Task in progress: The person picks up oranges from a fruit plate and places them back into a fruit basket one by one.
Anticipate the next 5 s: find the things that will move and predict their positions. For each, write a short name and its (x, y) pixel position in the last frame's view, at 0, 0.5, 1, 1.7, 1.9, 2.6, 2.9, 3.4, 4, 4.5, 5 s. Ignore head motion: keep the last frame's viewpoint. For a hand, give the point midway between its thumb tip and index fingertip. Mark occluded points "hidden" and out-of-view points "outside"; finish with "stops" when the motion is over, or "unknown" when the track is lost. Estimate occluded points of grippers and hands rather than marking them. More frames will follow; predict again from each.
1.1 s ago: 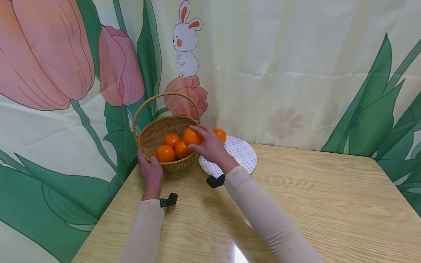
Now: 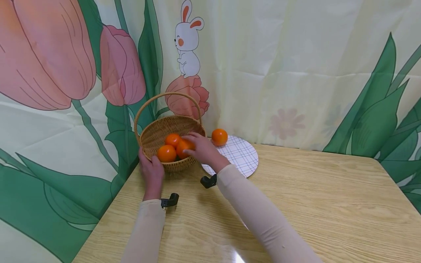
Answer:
orange: (185, 148) (185, 149) (179, 154) stops
right hand: (184, 145) (185, 148) (191, 145) (212, 135) (214, 135) (216, 134) (215, 134) (216, 134) (217, 137) (219, 139) (219, 140)

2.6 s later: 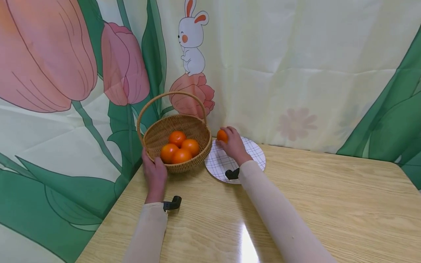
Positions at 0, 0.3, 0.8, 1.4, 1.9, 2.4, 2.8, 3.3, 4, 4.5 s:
orange: (224, 136) (223, 135) (223, 136) (224, 138) (224, 139) (224, 141) (224, 140) (224, 137) (215, 133) (206, 134)
right hand: (221, 135) (221, 134) (221, 135) (223, 137) (224, 140) (224, 141) (225, 140) (225, 137) (216, 133) (207, 134)

